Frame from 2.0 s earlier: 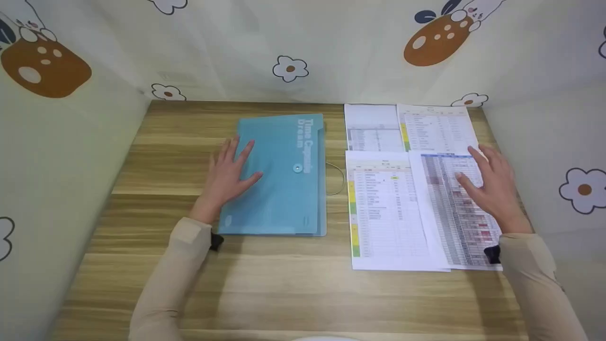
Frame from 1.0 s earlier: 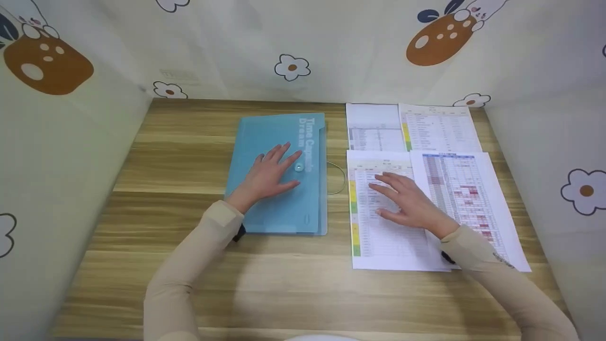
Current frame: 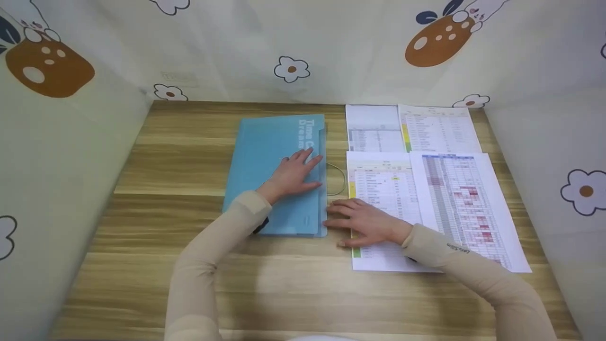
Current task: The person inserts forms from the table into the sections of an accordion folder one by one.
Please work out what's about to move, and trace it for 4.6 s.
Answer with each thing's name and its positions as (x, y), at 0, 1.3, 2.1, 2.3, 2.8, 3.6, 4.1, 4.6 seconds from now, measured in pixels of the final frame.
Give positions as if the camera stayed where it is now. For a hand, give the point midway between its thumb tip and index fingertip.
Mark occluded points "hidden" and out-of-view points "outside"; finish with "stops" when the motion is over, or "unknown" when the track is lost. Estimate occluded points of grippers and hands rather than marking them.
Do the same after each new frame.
left hand: (318, 172) (319, 177) (318, 177) (320, 176) (317, 168) (308, 151) (305, 145) (296, 137)

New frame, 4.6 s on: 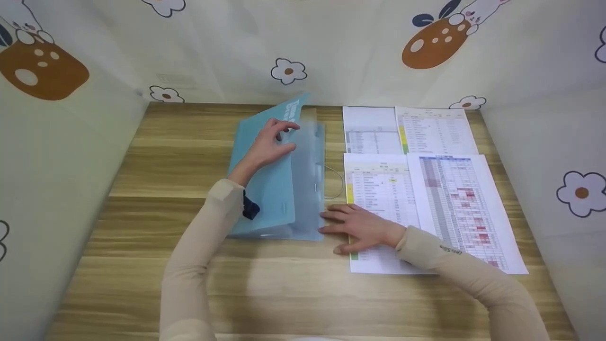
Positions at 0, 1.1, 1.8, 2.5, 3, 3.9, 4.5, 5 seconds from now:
right hand: (324, 244) (325, 245) (339, 219) (377, 176) (407, 164) (448, 149) (489, 153) (497, 181)

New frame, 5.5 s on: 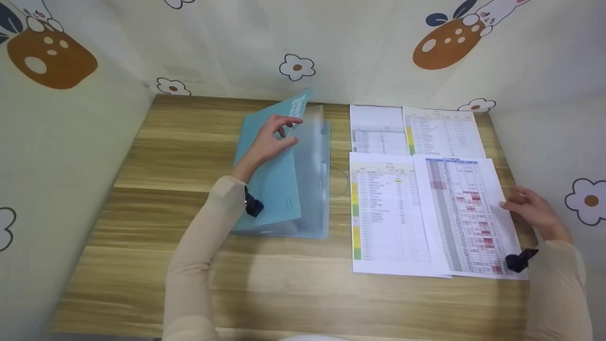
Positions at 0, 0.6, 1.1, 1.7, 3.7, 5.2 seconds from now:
form with blue header and red cells: (468, 214) (467, 216) (466, 211) (464, 205) hidden (365, 152)
right hand: (503, 197) (495, 206) unknown

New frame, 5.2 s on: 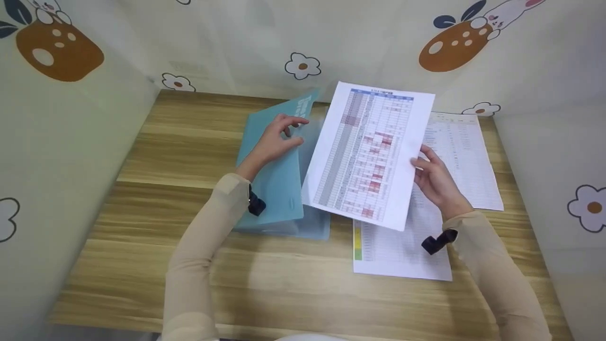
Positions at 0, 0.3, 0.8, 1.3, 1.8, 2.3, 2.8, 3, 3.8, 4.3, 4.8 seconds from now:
form with blue header and red cells: (369, 152) (360, 158) (343, 166) (335, 166) (326, 162) (316, 162) (308, 164) stops
right hand: (409, 155) (399, 158) (385, 160) (375, 157) (367, 151) (355, 148) (345, 155) (346, 164) (342, 184) (329, 182) (316, 183)

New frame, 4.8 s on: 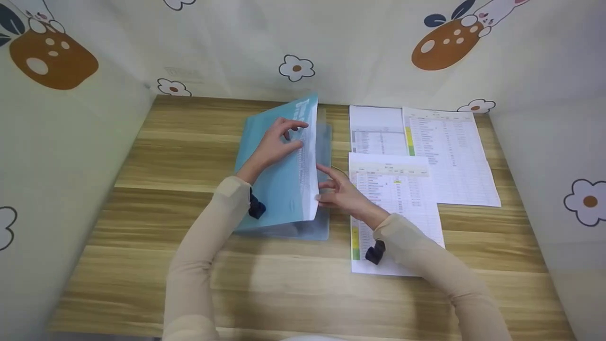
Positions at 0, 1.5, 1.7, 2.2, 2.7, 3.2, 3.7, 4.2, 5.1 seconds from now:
right hand: (313, 184) (307, 185) (310, 185) (333, 174) (370, 160) (404, 164) (426, 180) (426, 189) (423, 190)

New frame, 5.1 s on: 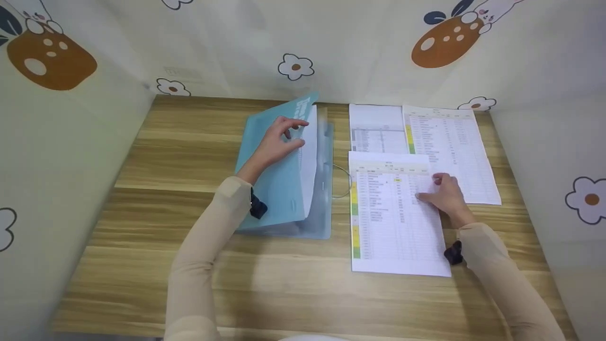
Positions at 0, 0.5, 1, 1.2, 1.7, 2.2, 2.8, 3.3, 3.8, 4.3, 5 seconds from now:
form with yellow and green margin: (395, 211) (395, 211) (395, 210) (395, 209) (387, 210) (392, 205) (408, 180) (411, 161) (398, 157) (386, 162) (382, 163)
right hand: (423, 188) (423, 188) (423, 193) (422, 191) (420, 193) (424, 184) (446, 171) (447, 163) (436, 160) (424, 162) (423, 162)

